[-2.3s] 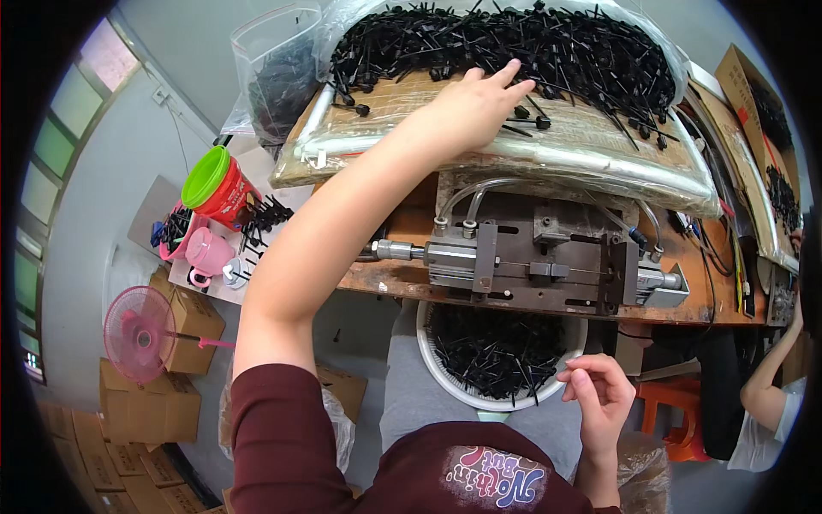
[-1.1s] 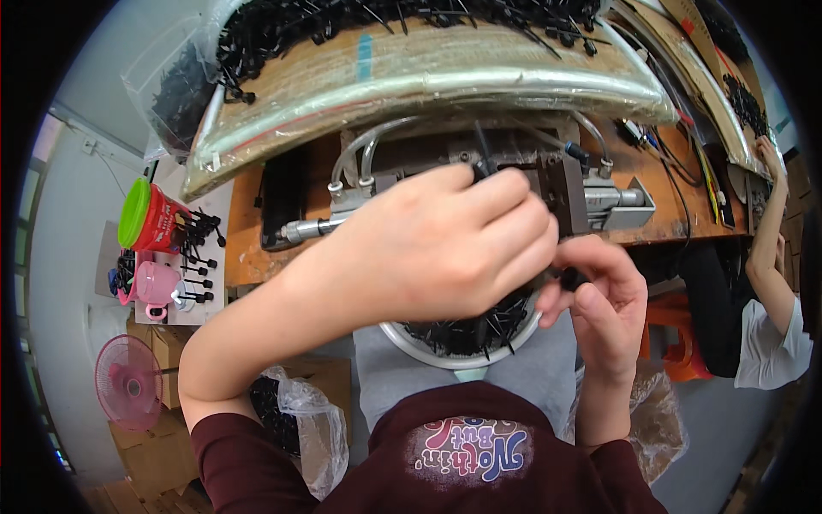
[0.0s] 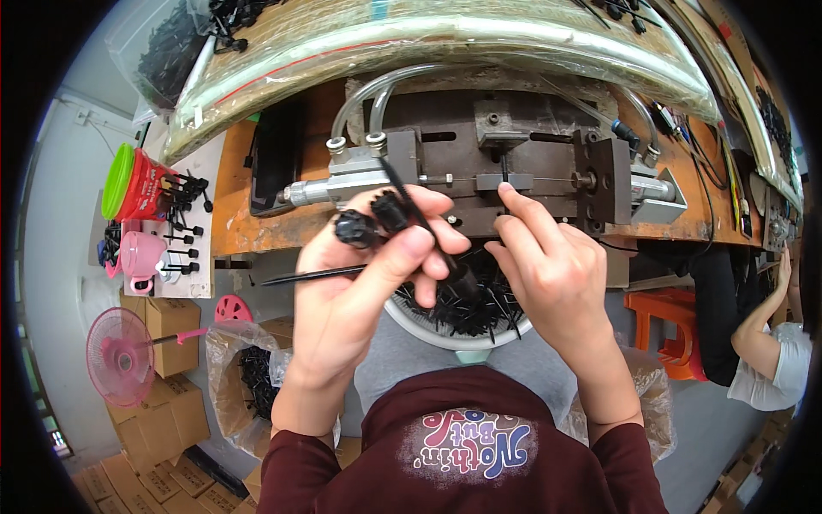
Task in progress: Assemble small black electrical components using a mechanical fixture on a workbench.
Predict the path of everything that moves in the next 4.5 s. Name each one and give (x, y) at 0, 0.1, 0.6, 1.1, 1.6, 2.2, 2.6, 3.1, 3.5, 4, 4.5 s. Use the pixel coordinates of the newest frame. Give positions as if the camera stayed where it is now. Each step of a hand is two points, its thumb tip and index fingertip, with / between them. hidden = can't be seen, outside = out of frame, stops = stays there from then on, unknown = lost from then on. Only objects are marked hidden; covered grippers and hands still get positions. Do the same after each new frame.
bunch of black plastic stems with caps: (388, 221) (397, 223) (394, 264) (380, 332) (470, 371) (434, 358) (441, 355) (414, 399) (443, 262) (470, 226) (505, 177)
black plastic stem with cap: (506, 180) (506, 183) (517, 209) hidden hidden hidden hidden hidden hidden hidden hidden
black plastic stem with cap: hidden hidden hidden hidden hidden (505, 180) (504, 186) (531, 216) hidden hidden hidden
left hand: (417, 231)/(431, 197) (425, 237)/(442, 202) (435, 254)/(444, 210) (431, 294)/(436, 221) (486, 312)/(515, 268) (457, 279)/(480, 218) (456, 273)/(482, 222) (449, 286)/(461, 218) (456, 314)/(437, 213) (476, 292)/(475, 251) (506, 255)/(509, 230)
right hand: (507, 247)/(510, 232) (499, 252)/(509, 228) (523, 273)/(530, 248) (523, 257)/(520, 234) (492, 354)/(496, 298) (522, 257)/(517, 231) (513, 262)/(509, 234) (533, 272)/(536, 243) (518, 254)/(514, 233) (519, 264)/(514, 239) (507, 359)/(504, 332)

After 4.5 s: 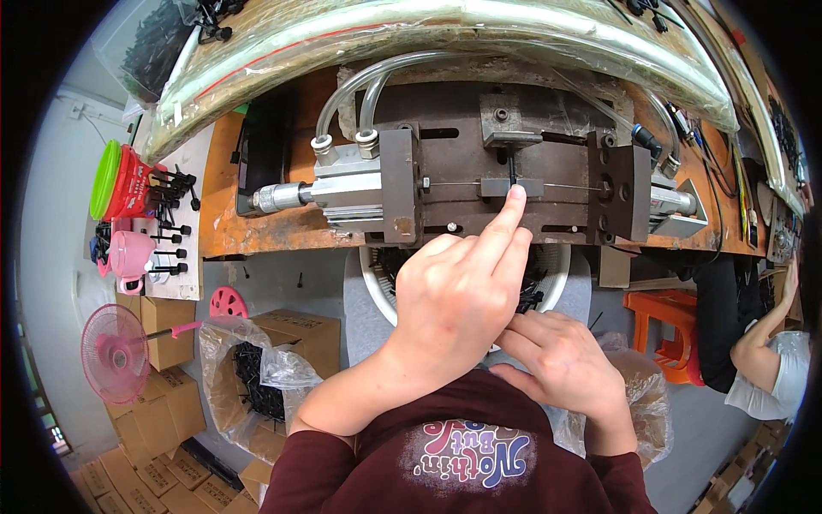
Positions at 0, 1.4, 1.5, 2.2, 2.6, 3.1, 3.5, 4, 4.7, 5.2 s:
left hand: (510, 266)/(514, 239) (481, 339)/(484, 286) (480, 337)/(482, 285) (479, 350)/(490, 312) (445, 352)/(448, 326) (388, 281)/(364, 258) (395, 290)/(365, 261) (391, 302)/(361, 269) unknown
right hand: (505, 372)/(504, 345) outside outside outside outside outside (581, 265)/(574, 256) (516, 335)/(520, 314) outside (523, 451)/(546, 467)

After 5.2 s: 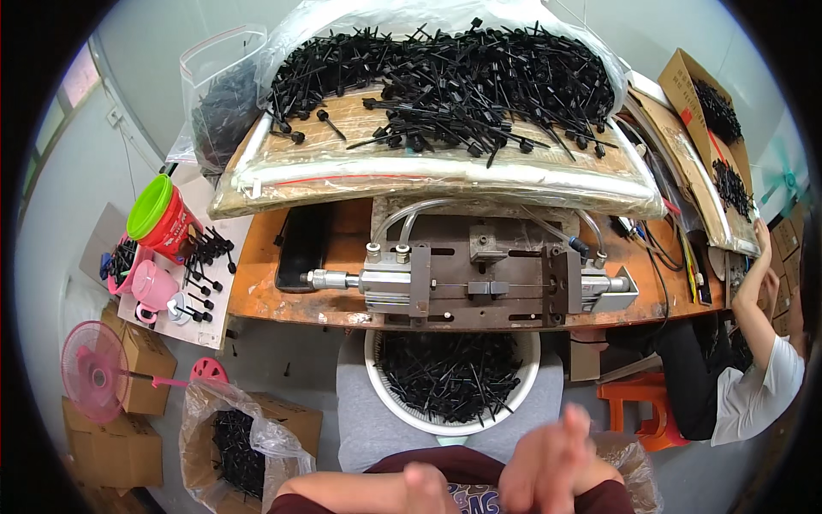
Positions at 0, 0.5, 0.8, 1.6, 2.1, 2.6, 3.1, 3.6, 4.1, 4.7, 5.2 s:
black plastic stem with cap: hidden (520, 139) (551, 130) (488, 290) (487, 283) (487, 282) hidden hidden hidden hidden hidden
black plastic stem with cap: hidden hidden hidden (558, 340) (539, 363) (532, 364) (523, 364) (529, 374) (529, 379) stops
left hand: (505, 506)/(502, 461) (480, 448)/(479, 415) (453, 426)/(454, 389) (484, 351)/(489, 329) (486, 341)/(489, 321) (485, 340)/(488, 321) (502, 420)/(515, 396) (504, 434)/(518, 409) (502, 435)/(511, 415) stops
right hand: (505, 449)/(521, 437) (526, 146)/(523, 129) (551, 136)/(554, 130) (543, 342)/(547, 325) (530, 358)/(541, 365) (520, 357)/(532, 367) (534, 342)/(523, 346) (557, 336)/(533, 345) (553, 344)/(529, 352) (546, 353)/(524, 358) (542, 354)/(523, 359)

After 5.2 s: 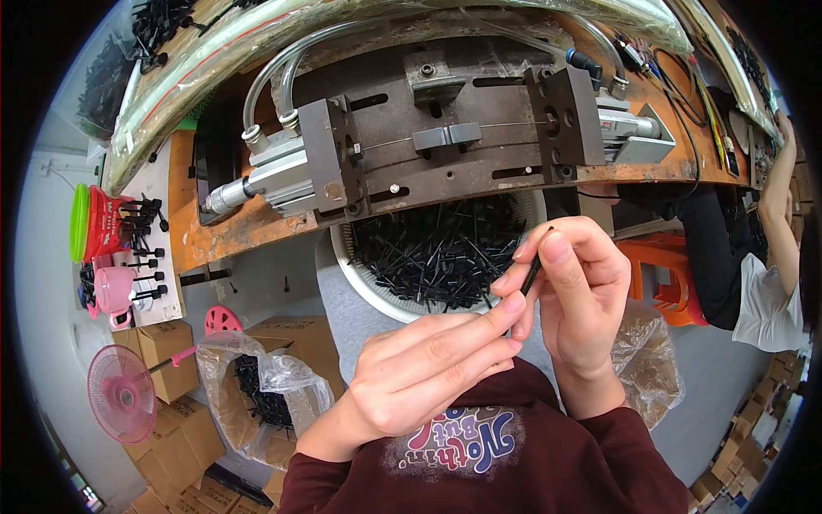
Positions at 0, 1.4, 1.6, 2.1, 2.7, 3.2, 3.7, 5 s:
black plastic stem with cap: (529, 280) (454, 132) (452, 137) hidden hidden hidden hidden hidden
bunch of black plastic stems with caps: hidden hidden hidden hidden outside hidden (528, 228) (584, 263)
left hand: (504, 366)/(509, 335) (469, 212)/(465, 190) (476, 220)/(469, 198) (485, 343)/(477, 285) (492, 349)/(491, 279) (491, 351)/(483, 266) (411, 246)/(422, 164) (469, 216)/(463, 190)
right hand: (555, 241)/(522, 250) (528, 110)/(527, 86) outside outside outside unknown

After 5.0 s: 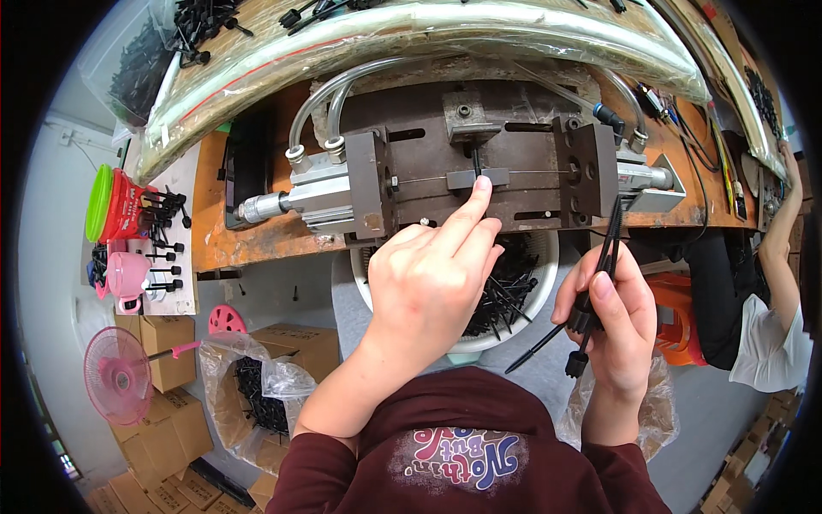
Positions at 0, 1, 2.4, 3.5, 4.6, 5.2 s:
bunch of black plastic stems with caps: (591, 306) (549, 302) (590, 289) (631, 281) (579, 308) (590, 329)
left hand: (490, 253)/(487, 229) (519, 376)/(524, 314) (480, 255)/(479, 232) (487, 251)/(484, 228) (480, 260)/(483, 232) (522, 329)/(537, 281)
right hand: (601, 272)/(586, 277) (548, 263)/(541, 270) (593, 276)/(591, 263) (645, 266)/(619, 236) (635, 269)/(575, 282) (657, 281)/(569, 235)

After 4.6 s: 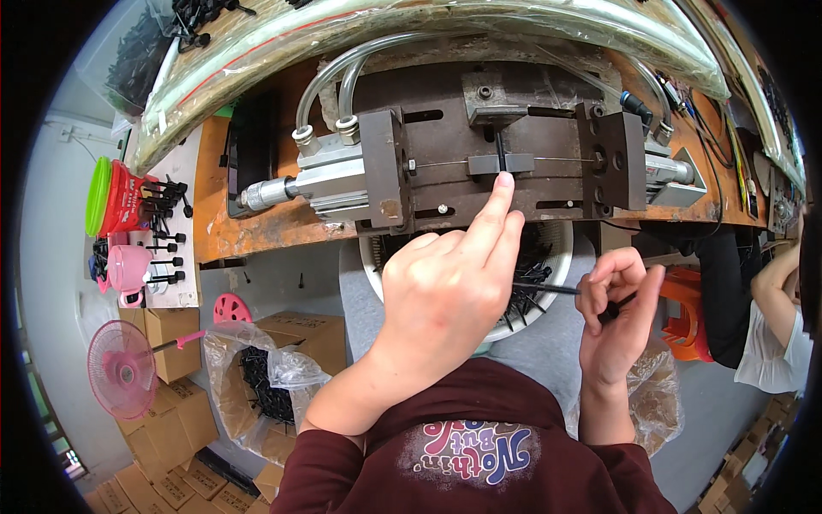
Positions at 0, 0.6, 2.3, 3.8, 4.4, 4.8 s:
bunch of black plastic stems with caps: (601, 303) (613, 326) (548, 318) hidden hidden hidden
black plastic stem with cap: hidden hidden hidden hidden (167, 202) (196, 210)
left hand: (499, 250)/(504, 221) (544, 324)/(563, 275) (515, 349)/(524, 336) unknown
right hand: (658, 265)/(597, 276) (681, 279)/(594, 227) (588, 276)/(570, 265) (652, 232)/(627, 216) (601, 235)/(582, 221) (604, 250)/(585, 239)

